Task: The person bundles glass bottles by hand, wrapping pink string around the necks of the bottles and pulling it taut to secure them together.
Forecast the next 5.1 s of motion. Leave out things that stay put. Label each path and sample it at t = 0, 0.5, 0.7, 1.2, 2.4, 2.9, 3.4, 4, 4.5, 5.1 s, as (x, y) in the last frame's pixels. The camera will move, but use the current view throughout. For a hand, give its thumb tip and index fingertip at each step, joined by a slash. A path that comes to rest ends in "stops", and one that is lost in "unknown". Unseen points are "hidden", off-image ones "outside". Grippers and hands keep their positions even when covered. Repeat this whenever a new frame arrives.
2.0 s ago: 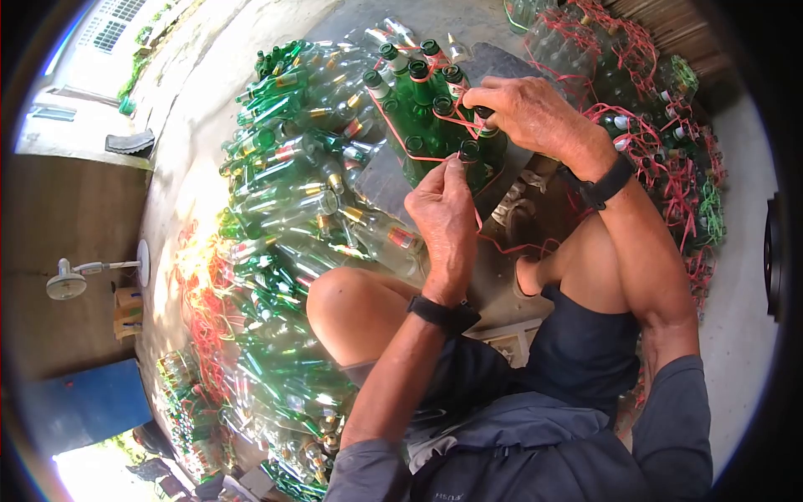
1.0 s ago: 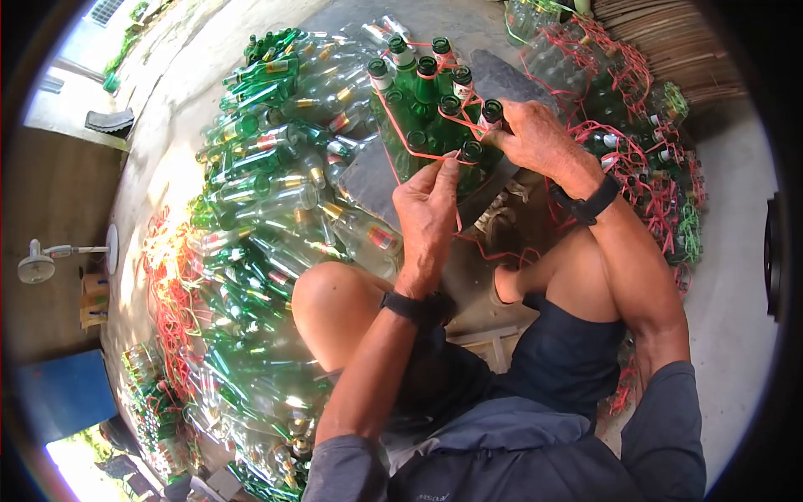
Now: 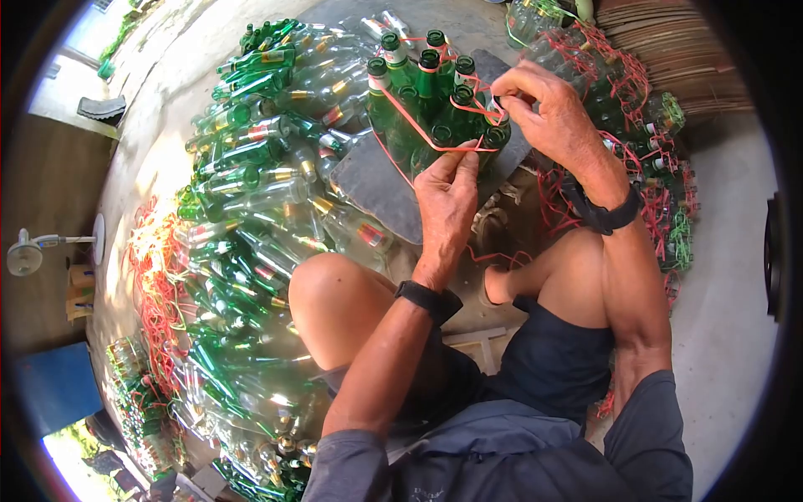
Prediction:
pink string: (469, 148) (462, 149) (457, 149) (457, 145) (465, 142) (465, 142) (467, 141) (468, 143) (462, 146) (448, 148)
left hand: (473, 152)/(475, 143) (459, 155)/(465, 172) (453, 153)/(457, 185) (452, 151)/(454, 183) (462, 147)/(474, 157) (462, 150)/(473, 155) (462, 144)/(473, 151) (467, 148)/(481, 158) (457, 156)/(473, 168) (445, 159)/(460, 170)
right hand: (512, 95)/(504, 84) (483, 134)/(470, 138) (483, 140)/(469, 147) (485, 141)/(479, 142) (485, 78)/(494, 78) (479, 77)/(476, 79) (461, 73)/(468, 73) (457, 79)/(459, 83) (457, 85)/(457, 90) (476, 130)/(475, 90)

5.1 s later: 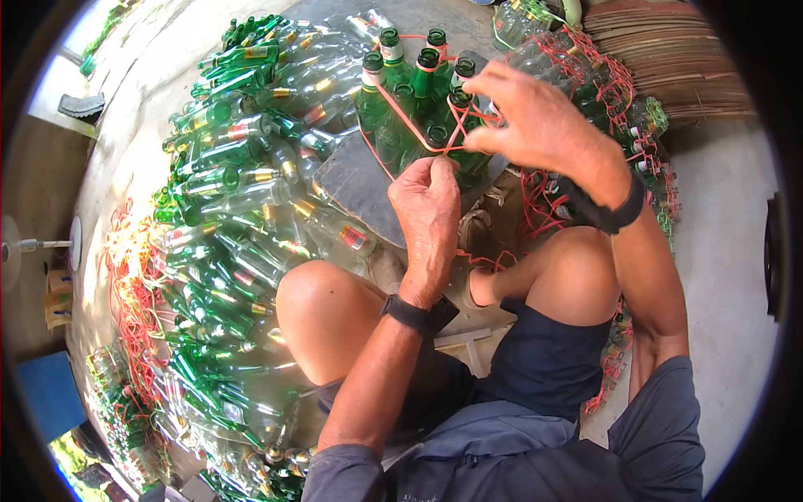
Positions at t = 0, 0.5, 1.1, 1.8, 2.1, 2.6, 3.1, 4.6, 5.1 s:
pink string: (444, 151) (437, 149) (433, 147) (439, 131) (419, 135) (408, 127) (415, 132) (465, 145) (452, 143)
left hand: (441, 162)/(456, 173) (432, 159)/(442, 173) (431, 148)/(423, 155) (429, 109)/(429, 115) (412, 121)/(410, 123) (405, 122)/(397, 135) (415, 134)/(416, 147) (459, 150)/(462, 154) (453, 145)/(447, 161)
right hand: (476, 133)/(476, 92) (468, 137)/(469, 96) (470, 136)/(468, 98) (464, 137)/(467, 106) (466, 136)/(472, 108) (474, 150)/(492, 119) (481, 146)/(496, 131) (514, 115)/(495, 105) (474, 138)/(464, 145)

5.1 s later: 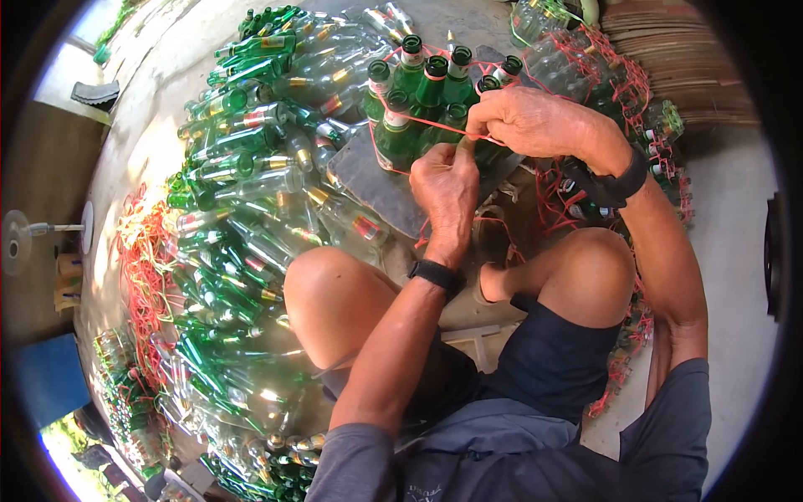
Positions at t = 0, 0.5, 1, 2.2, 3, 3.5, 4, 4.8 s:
pink string: (467, 134) (467, 130) (476, 128) (481, 126) (478, 131) (468, 133) (463, 130) (459, 127)
left hand: (467, 137)/(461, 153) (464, 137)/(460, 165) (474, 129)/(472, 157) (475, 128)/(477, 132) (468, 132)/(477, 141) (458, 145)/(468, 159) (456, 139)/(462, 154) (446, 129)/(442, 136)
right hand: (489, 130)/(479, 137) (498, 122)/(499, 121) (514, 105)/(517, 104) (493, 65)/(491, 66) (486, 73)/(491, 74) (492, 92)/(495, 76) (480, 129)/(492, 123) (481, 129)/(487, 126)

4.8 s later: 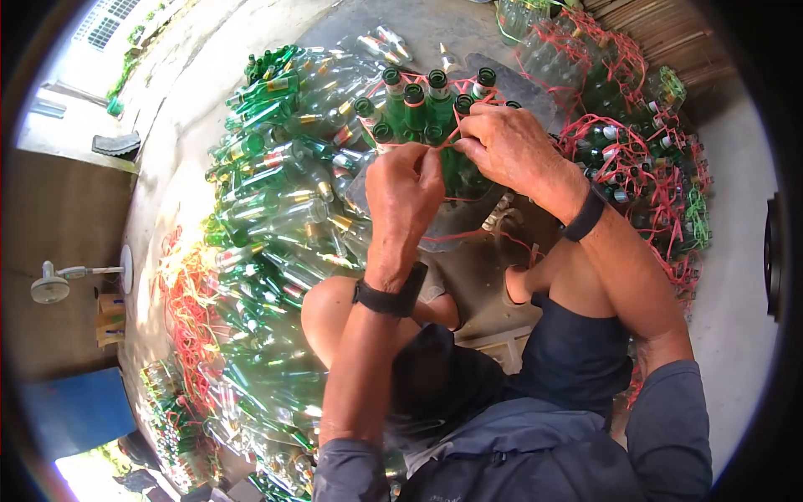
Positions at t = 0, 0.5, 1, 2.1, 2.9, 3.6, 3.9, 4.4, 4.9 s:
pink string: (442, 146) (446, 136) (435, 143) (432, 145) (422, 139) (419, 146) (430, 146) (454, 150) (450, 152)
left hand: (429, 151)/(428, 157) (436, 114)/(428, 119) (424, 114)/(415, 109) (405, 135)/(402, 136) (411, 139)/(414, 134) (418, 153)/(419, 141) (428, 155)/(428, 141) (456, 157)/(451, 137) (447, 162)/(455, 163)
right hand: (465, 142)/(470, 138) (460, 142)/(465, 138) (462, 145)/(464, 144) (462, 141)/(460, 138) (467, 148)/(461, 134) (481, 159)/(486, 134) (491, 144)/(496, 123) (506, 115)/(492, 91) (477, 113)/(457, 110)

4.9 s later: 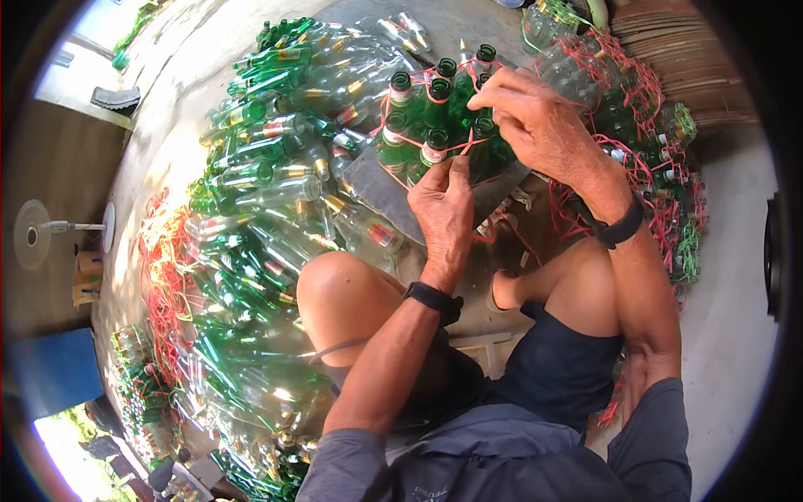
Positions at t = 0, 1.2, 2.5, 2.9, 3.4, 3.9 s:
left hand: (461, 156)/(469, 159) (450, 159)/(457, 163) (457, 151)/(470, 159) (459, 152)/(462, 143) (451, 148)/(464, 145) (454, 149)/(469, 151)
right hand: (504, 112)/(484, 104) (475, 136)/(473, 133) (486, 82)/(488, 69) (465, 70)/(476, 58) (442, 66)/(448, 61) (436, 71)/(433, 69)

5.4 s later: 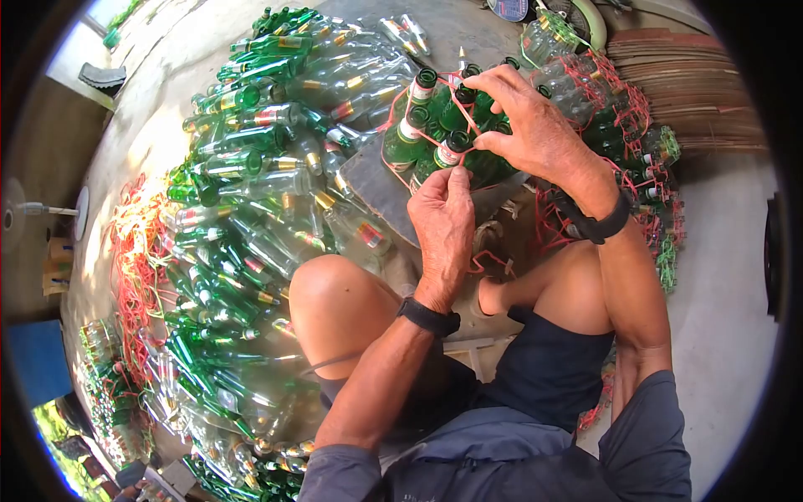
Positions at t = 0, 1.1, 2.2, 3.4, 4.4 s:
bundle of green glass bottles: (457, 128) (473, 135) (481, 137) (468, 135) (468, 135)
pink string: (464, 157) (458, 168) (443, 134) (432, 139) (426, 134)
left hand: (460, 167)/(469, 175) (457, 182)/(460, 187) (432, 130)/(428, 122) (423, 144)/(422, 146) (426, 129)/(427, 148)
right hand: (485, 135)/(471, 83) (477, 136)/(467, 83) (471, 138)/(466, 88) (467, 121)/(442, 113) (473, 129)/(445, 131)

